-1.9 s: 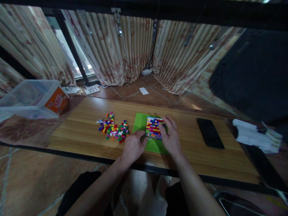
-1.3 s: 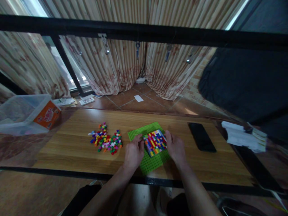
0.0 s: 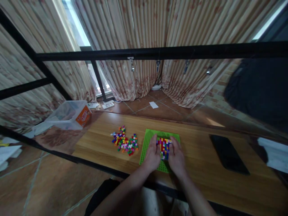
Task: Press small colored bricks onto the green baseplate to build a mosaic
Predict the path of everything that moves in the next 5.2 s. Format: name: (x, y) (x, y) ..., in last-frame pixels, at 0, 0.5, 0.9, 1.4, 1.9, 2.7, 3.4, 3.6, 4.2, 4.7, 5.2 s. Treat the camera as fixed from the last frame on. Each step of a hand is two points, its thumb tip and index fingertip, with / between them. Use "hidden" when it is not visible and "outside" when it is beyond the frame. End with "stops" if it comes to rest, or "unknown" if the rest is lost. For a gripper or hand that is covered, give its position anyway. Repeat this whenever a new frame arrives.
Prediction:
small teal brick: hidden hidden hidden hidden hidden (141, 136) (136, 136) (141, 134) (166, 132) (156, 135) (155, 136)
left hand: (159, 145)/(158, 135) (157, 142)/(156, 134) (149, 136)/(150, 134) (116, 123)/(117, 122) (123, 130)/(129, 129) (115, 125)/(122, 125) (131, 130)/(133, 132) (139, 135)/(141, 136) (153, 143)/(154, 134) (155, 146)/(156, 138) (155, 147)/(156, 138)
right hand: (171, 143)/(169, 136) (169, 142)/(167, 136) (173, 140)/(170, 136) (163, 143)/(162, 136) (127, 136)/(133, 130) (142, 138)/(139, 137) (137, 137)/(135, 137) (142, 135)/(141, 135) (167, 132)/(164, 133) (157, 135)/(155, 136) (157, 136)/(154, 137)

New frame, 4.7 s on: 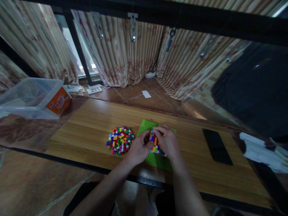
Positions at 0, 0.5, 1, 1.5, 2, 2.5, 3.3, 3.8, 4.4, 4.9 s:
left hand: (151, 142)/(152, 132) (152, 143)/(152, 132) (152, 142)/(152, 131) (152, 143)/(153, 131) (134, 126)/(138, 124) (120, 120)/(121, 119) (122, 122)/(123, 120) (123, 122)/(123, 120) (142, 133)/(144, 129) (150, 141)/(152, 130)
right hand: (155, 129)/(152, 131) (154, 131)/(150, 131) (154, 131)/(151, 131) (154, 131)/(151, 131) (149, 133)/(146, 132) (129, 151)/(126, 154) (125, 149)/(122, 150) (124, 147)/(119, 147) (159, 130)/(154, 129) (156, 131)/(152, 124)

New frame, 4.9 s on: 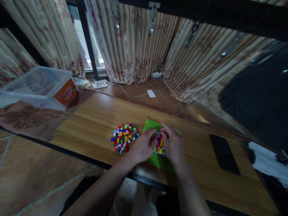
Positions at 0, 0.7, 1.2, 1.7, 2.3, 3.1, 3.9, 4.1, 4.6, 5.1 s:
left hand: (155, 140)/(158, 130) (156, 141)/(160, 132) (156, 142)/(161, 132) (137, 125)/(140, 122) (121, 126)/(127, 126) (123, 126)/(127, 129) (151, 131)/(156, 128) (155, 131)/(160, 129) (158, 130)/(162, 131) (157, 130)/(161, 131)
right hand: (163, 131)/(159, 124) (160, 131)/(159, 122) (161, 131)/(158, 123) (161, 128)/(159, 126) (159, 130)/(155, 132) (161, 128)/(157, 128) (162, 130)/(158, 132) stops

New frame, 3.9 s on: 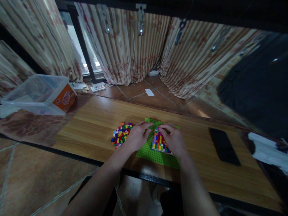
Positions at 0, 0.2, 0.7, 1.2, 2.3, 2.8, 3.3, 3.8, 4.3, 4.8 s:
small red brick: hidden hidden hidden hidden hidden hidden (147, 134) (160, 129) (157, 129) (152, 127)
left hand: (150, 130)/(155, 126) (154, 129)/(159, 126) (156, 128)/(160, 129) (156, 128)/(160, 129) (120, 113)/(121, 109) (118, 115)/(121, 112) (138, 121)/(139, 119) (159, 132)/(162, 132) (156, 131)/(160, 132) (151, 128)/(153, 129)
right hand: (160, 128)/(157, 130) (160, 128)/(156, 130) (160, 128)/(156, 130) (160, 128)/(156, 131) (130, 149)/(123, 150) (126, 152)/(124, 155) (148, 137)/(144, 132) (163, 130)/(160, 128) (166, 129)/(162, 127) (164, 128)/(160, 128)

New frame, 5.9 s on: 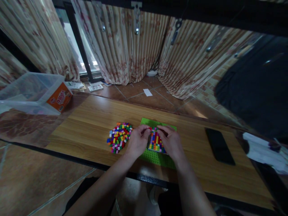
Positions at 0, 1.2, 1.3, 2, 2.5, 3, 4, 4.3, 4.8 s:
left hand: (150, 130)/(152, 132) (151, 132)/(153, 125) (151, 133)/(152, 125) (151, 134)/(154, 126) (130, 127)/(136, 125) (130, 139)/(135, 141) (153, 137)/(152, 139) (154, 134)/(155, 136) (154, 138)/(154, 129)
right hand: (158, 129)/(155, 127) (161, 129)/(157, 129) (160, 129)/(156, 130) (160, 130)/(155, 130) (170, 126)/(166, 125) (165, 127)/(162, 127) (152, 138)/(147, 135) (160, 132)/(157, 131) (162, 129)/(159, 129)

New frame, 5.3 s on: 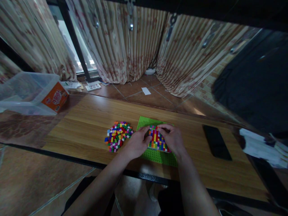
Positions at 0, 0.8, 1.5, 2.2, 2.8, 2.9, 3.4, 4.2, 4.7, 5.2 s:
small green brick: hidden hidden hidden (144, 129) (150, 129) (152, 129) hidden hidden hidden hidden
left hand: (150, 136)/(153, 128) (137, 126)/(141, 124) (132, 134)/(136, 136) (142, 131)/(146, 131) (150, 133)/(151, 131) (149, 132)/(151, 131) (149, 135)/(150, 123) (147, 135)/(148, 122) (125, 131)/(130, 129) (132, 131)/(134, 133)
right hand: (159, 128)/(156, 128) (166, 124)/(164, 123) (165, 124)/(162, 125) (157, 127)/(155, 126) (152, 131)/(149, 131) (156, 129)/(152, 129) (162, 127)/(160, 127) (160, 129)/(158, 128) (171, 123)/(167, 124) (168, 124)/(164, 125)

